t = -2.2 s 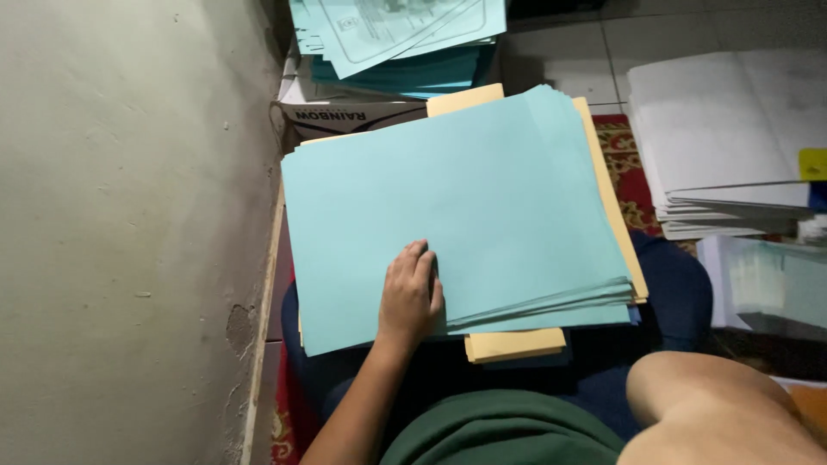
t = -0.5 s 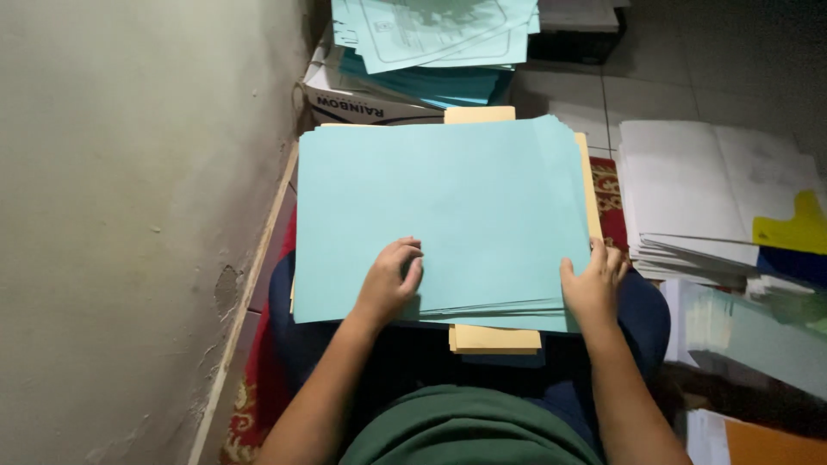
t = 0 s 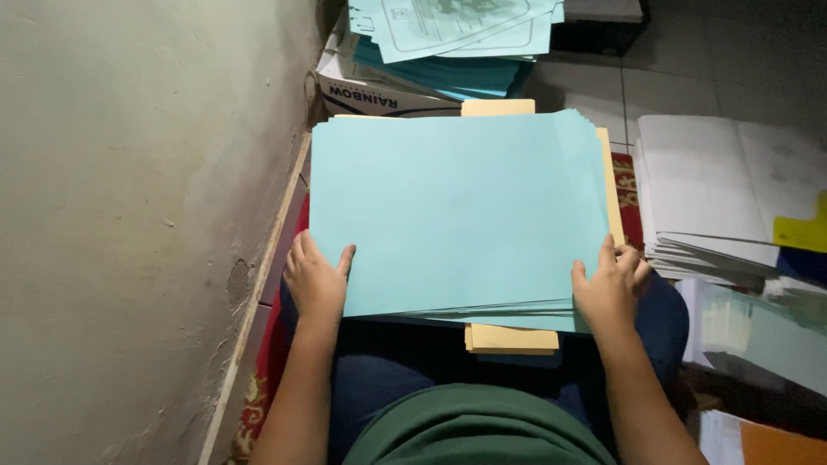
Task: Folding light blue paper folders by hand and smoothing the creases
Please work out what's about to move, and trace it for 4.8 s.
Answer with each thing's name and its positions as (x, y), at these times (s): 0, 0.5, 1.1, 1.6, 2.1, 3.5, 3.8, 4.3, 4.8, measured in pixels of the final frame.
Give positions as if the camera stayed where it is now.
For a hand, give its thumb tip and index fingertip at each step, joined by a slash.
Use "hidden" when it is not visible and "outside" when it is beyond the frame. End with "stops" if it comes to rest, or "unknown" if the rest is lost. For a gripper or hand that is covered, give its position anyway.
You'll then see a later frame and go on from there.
light blue paper folder: (455, 214) (456, 209) (445, 219) (445, 219) (417, 208) (410, 216) (409, 220) (406, 209) (404, 217)
left hand: (353, 248)/(307, 233) (326, 228)/(319, 237) (313, 235)/(302, 230) (305, 241)/(299, 240) (407, 234)/(401, 211) (528, 216)/(528, 179) (530, 212)/(526, 176) stops
right hand: (579, 266)/(609, 240) (568, 267)/(597, 239) (575, 262)/(609, 243) (594, 262)/(609, 246) (558, 286)/(554, 239) (533, 194)/(535, 163) (530, 161)/(535, 131) (530, 272)/(537, 234) (530, 160)/(532, 130)

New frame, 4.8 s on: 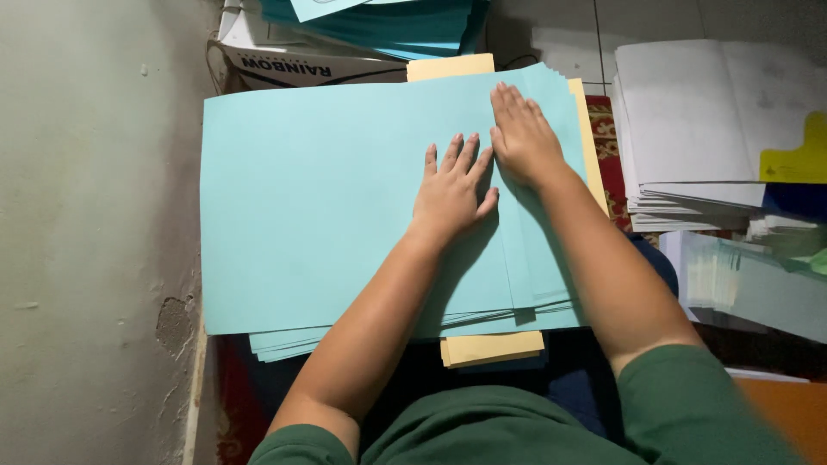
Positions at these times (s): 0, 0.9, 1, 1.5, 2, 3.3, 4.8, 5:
light blue paper folder: (362, 204) (353, 204) (350, 205) (364, 197) (365, 203) (416, 216) (414, 207) (420, 219)
left hand: (495, 191)/(488, 148) (509, 133)/(511, 98) (511, 106)/(509, 74) (518, 171)/(517, 133) (492, 286)/(501, 259) (363, 262)/(329, 228) (453, 167)/(443, 131) (451, 169)/(441, 134)
right hand: (494, 129)/(493, 90) (510, 288)/(512, 240) (509, 287)/(511, 241) (510, 272)/(519, 234) (513, 262)/(521, 234) (476, 279)/(480, 235) (482, 257)/(485, 212) (466, 191)/(468, 150)

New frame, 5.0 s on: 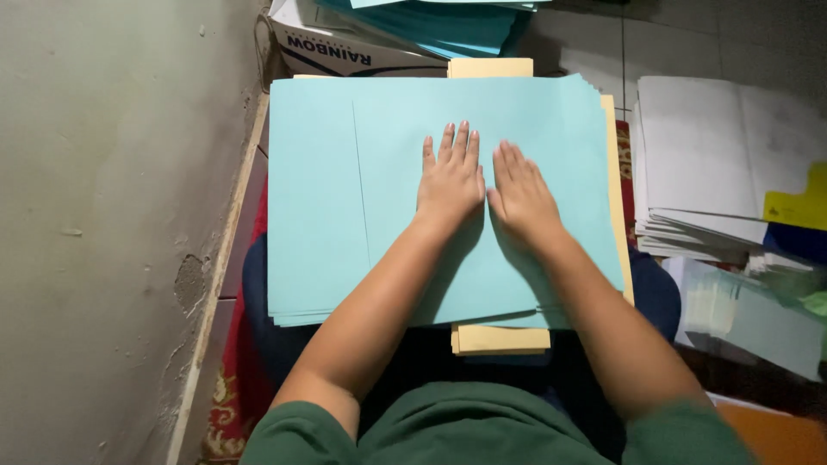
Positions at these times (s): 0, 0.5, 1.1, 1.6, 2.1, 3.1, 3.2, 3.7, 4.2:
light blue paper folder: (442, 213) (444, 210) (446, 210) (451, 210) (450, 209) (463, 205) (461, 205) (458, 207) (454, 203)
left hand: (479, 169)/(474, 134) (377, 135)/(360, 101) (435, 289)/(414, 243) (443, 120)/(418, 91) (417, 123)/(403, 98) (424, 104)/(416, 87) (421, 104)/(413, 87) (412, 91)/(410, 83) (332, 65)/(344, 55)
right hand: (489, 192)/(497, 154) (485, 139)/(491, 101) (495, 271)/(507, 228) (472, 141)/(488, 106) (480, 139)/(486, 113) (484, 165)/(511, 147) (488, 176)/(517, 155) (502, 166)/(527, 151) (533, 195)/(535, 193)

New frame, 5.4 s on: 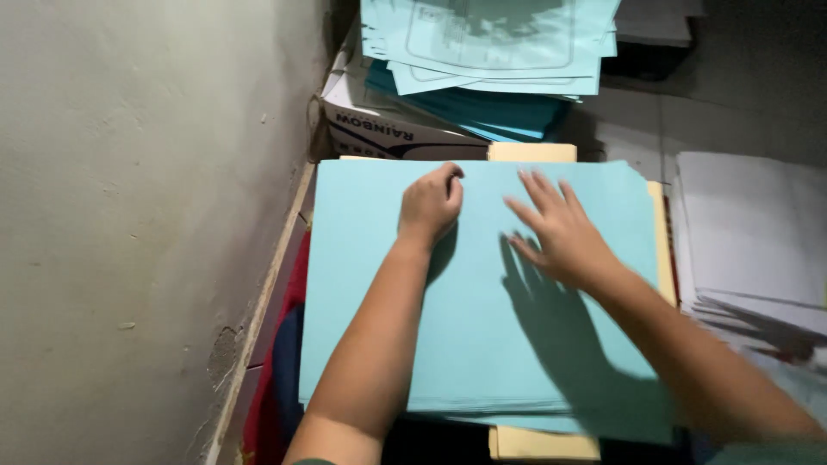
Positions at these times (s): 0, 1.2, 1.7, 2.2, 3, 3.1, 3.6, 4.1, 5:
light blue paper folder: (478, 282) (478, 282) (473, 282) (479, 284) (464, 274) (465, 275) (429, 273) (411, 271) (411, 273)
left hand: (456, 183)/(461, 177) (458, 249)/(458, 242) (455, 248)/(457, 245) (457, 249)/(458, 245) (307, 301)/(294, 293) (306, 309)/(297, 303) (477, 316)/(474, 297) (556, 284)/(561, 247) (540, 268)/(545, 231)
right hand: (510, 241)/(501, 197) (625, 352)/(654, 336) (645, 350)/(652, 332) (645, 357)/(664, 328) (634, 360)/(641, 333) (632, 365)/(636, 329) (594, 412)/(579, 326) (564, 368)/(553, 320) (548, 219)/(556, 184)

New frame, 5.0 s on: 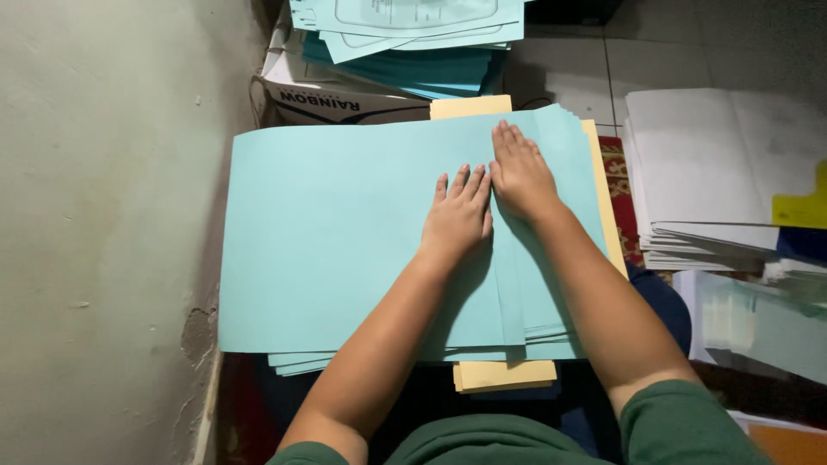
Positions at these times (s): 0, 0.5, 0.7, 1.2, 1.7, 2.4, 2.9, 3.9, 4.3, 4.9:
light blue paper folder: (372, 235) (366, 233) (365, 233) (371, 238) (364, 234) (374, 228) (370, 230) (440, 198) (437, 234) (437, 234)
left hand: (487, 211)/(488, 175) (494, 211)/(490, 176) (493, 211)/(488, 176) (490, 208)/(486, 173) (505, 163)/(500, 128) (513, 242)/(516, 203) (502, 270)/(507, 232) (391, 220)/(392, 213) (384, 274)/(376, 283) (379, 271)/(358, 239)
right hand: (491, 165)/(495, 130) (507, 309)/(506, 267) (503, 281)/(505, 240) (499, 187)/(504, 150) (508, 325)/(512, 280) (507, 325)/(511, 281) (515, 281)/(515, 262) (520, 298)/(521, 263) (496, 291)/(509, 257) (483, 303)/(495, 256)

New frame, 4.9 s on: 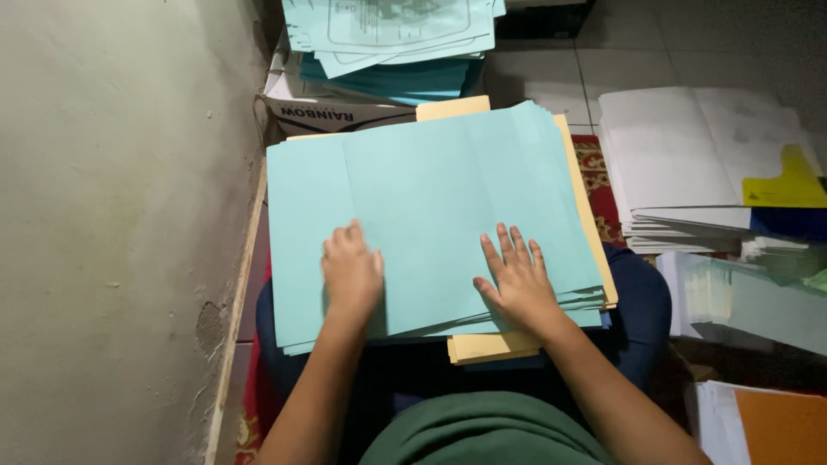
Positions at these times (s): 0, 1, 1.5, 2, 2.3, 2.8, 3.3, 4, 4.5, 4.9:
left hand: (376, 255)/(356, 227) (449, 190)/(435, 161) (438, 189)/(420, 159) (431, 175)/(409, 148) (408, 173)/(384, 149) (390, 270)/(367, 237) (364, 140)/(333, 123) (405, 199)/(396, 171) (400, 189)/(380, 163) (439, 269)/(428, 233)
right hand: (473, 279)/(481, 238) (454, 179)/(462, 146) (474, 258)/(484, 218) (442, 149)/(455, 119) (460, 214)/(475, 178) (462, 216)/(477, 181) (461, 217)/(476, 180) (410, 207)/(404, 166) (444, 178)/(456, 142) (478, 276)/(487, 233)

